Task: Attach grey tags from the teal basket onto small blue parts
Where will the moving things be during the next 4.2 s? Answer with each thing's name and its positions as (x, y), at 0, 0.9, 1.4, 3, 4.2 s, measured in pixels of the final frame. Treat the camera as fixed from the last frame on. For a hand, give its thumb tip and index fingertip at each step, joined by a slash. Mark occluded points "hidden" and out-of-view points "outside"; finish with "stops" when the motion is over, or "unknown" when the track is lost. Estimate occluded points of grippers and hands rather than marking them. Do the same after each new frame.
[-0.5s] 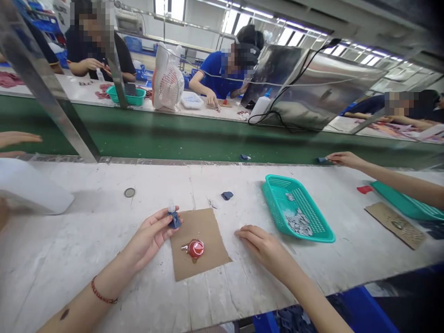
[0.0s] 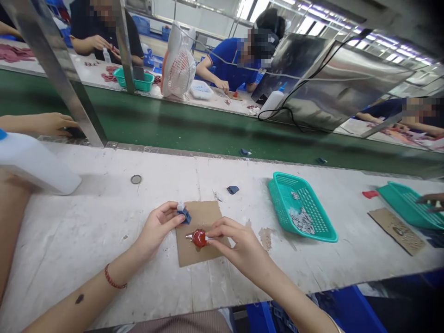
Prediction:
small blue part with white tip: (184, 214) (181, 217) (177, 215) (161, 132) (62, 121)
small blue part with white tip: (245, 152) (245, 152) (245, 152) (245, 152) (205, 146)
small grey tag: (207, 239) (197, 217) (190, 218) hidden hidden
left hand: (187, 215)/(184, 209) (190, 221)/(185, 218) (189, 220)/(184, 219) (148, 135)/(145, 133) (181, 151)/(178, 149)
right hand: (209, 238)/(204, 239) (197, 217)/(197, 216) (188, 219)/(189, 218) (307, 206)/(297, 201) (289, 213)/(282, 206)

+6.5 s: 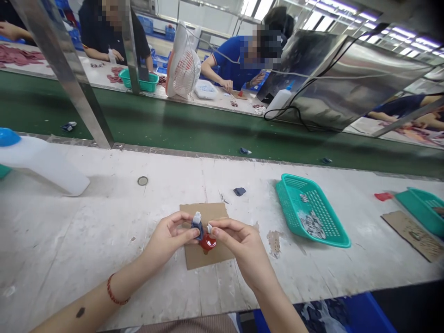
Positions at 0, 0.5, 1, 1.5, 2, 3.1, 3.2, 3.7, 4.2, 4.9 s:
small blue part with white tip: (197, 228) (196, 228) (195, 236) (183, 216) (156, 146) (132, 138) stops
small blue part with white tip: (245, 151) (245, 151) (245, 151) (245, 151) (245, 151) (206, 141) (204, 153) (194, 205) (195, 209) (199, 214)
small grey tag: (210, 228) (201, 228) (201, 238) (197, 216) hidden hidden hidden hidden hidden hidden
small grey tag: hidden hidden hidden hidden hidden hidden hidden (216, 243) (210, 240) (203, 217)
left hand: (203, 229)/(196, 223) (201, 227)/(192, 226) (199, 239)/(192, 232) (202, 215)/(199, 210) (177, 149)/(169, 145) (199, 141)/(202, 142) (197, 152)/(200, 153) (199, 207)/(194, 205) (200, 214)/(196, 210) (203, 221)/(197, 217)
right hand: (210, 227)/(208, 226) (202, 228)/(199, 227) (200, 246)/(210, 242) (267, 222)/(255, 223) (320, 205)/(308, 202) (312, 209)/(304, 205) (304, 205)/(296, 202) (216, 242)/(212, 248) (211, 239)/(206, 247) (202, 218)/(203, 216)

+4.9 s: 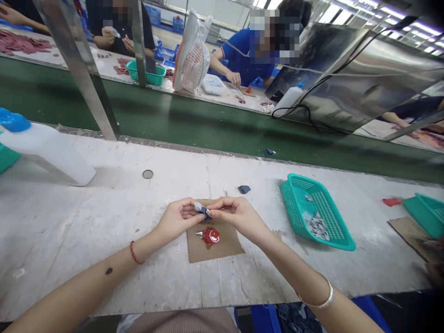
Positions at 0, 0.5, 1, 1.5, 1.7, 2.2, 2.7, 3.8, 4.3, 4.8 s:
small blue part with white tip: (203, 210) (202, 215) (172, 212) (154, 156) (160, 134) (150, 134) stops
small blue part with white tip: (271, 152) (271, 152) (271, 152) (271, 152) (271, 152) (271, 152) (249, 139) (208, 202) (209, 206) (210, 202)
small grey tag: hidden hidden hidden hidden hidden hidden hidden (217, 238) (215, 220) (213, 205)
left hand: (208, 217)/(202, 212) (206, 218)/(206, 213) (204, 216)/(204, 211) (188, 153)/(190, 153) (195, 140)/(189, 134) (214, 139)/(211, 136) (245, 141)/(241, 138) (208, 205)/(206, 201) (210, 209)/(207, 207) (210, 205)/(211, 201)
right hand: (208, 213)/(208, 212) (207, 212)/(209, 213) (210, 205)/(198, 200) (318, 196)/(314, 193) (310, 201)/(315, 197) (313, 208)/(311, 209) (322, 208)/(316, 203) (245, 223)/(230, 229) unknown

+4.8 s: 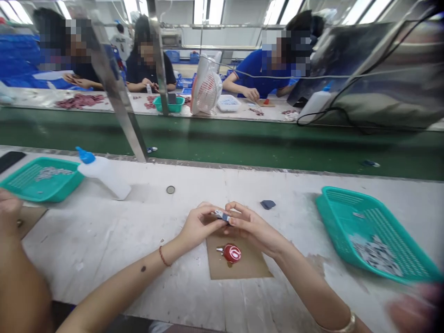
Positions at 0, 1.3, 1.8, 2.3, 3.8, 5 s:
small blue part with white tip: (222, 216) (231, 169) (237, 166) (245, 157) (219, 157) (219, 157)
small blue part with white tip: (268, 204) (268, 204) (268, 204) (288, 196) (199, 219) (206, 226)
white bottle with blue nozzle: (105, 175) hidden hidden hidden outside outside
right hand: (224, 215)/(222, 209) (226, 167)/(222, 166) (229, 166)/(227, 165) (237, 155)/(237, 152) (360, 245)/(364, 251) (283, 242)/(279, 247)

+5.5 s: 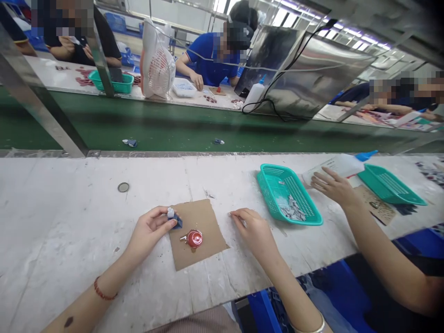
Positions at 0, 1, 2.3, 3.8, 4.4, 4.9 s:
small blue part with white tip: (174, 217) (173, 220) (170, 221) (173, 202) (233, 161) (210, 137)
small blue part with white tip: (219, 142) (219, 142) (219, 142) (219, 142) (149, 135) (165, 174)
small grey tag: (230, 215) (226, 216) (186, 218) (180, 202) hidden hidden
left hand: (178, 219)/(174, 216) (179, 222)/(176, 218) (179, 223)/(175, 220) (177, 205)/(175, 206) (154, 134)/(153, 130) (163, 168)/(165, 164)
right hand: (235, 215)/(230, 217) (230, 216)/(227, 217) (186, 220)/(187, 218) (178, 197)/(178, 199) (220, 166)/(209, 171) (197, 141)/(200, 137)

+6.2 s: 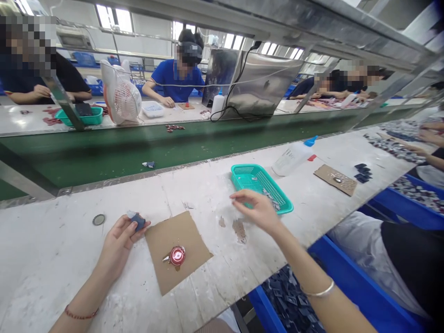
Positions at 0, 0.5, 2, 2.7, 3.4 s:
small blue part with white tip: (137, 220) (145, 228) (145, 236) (147, 251) (140, 260)
small grey tag: (232, 197) (206, 220) (169, 253) (158, 242) (154, 252)
left hand: (137, 220)/(137, 219) (150, 228)/(150, 225) (150, 232)/(154, 223) (155, 239)/(158, 239) (160, 245)/(160, 245)
right hand: (234, 200)/(229, 199) (211, 224)/(207, 227) (173, 253)/(169, 262) (162, 240)/(157, 240) (157, 251)/(149, 256)

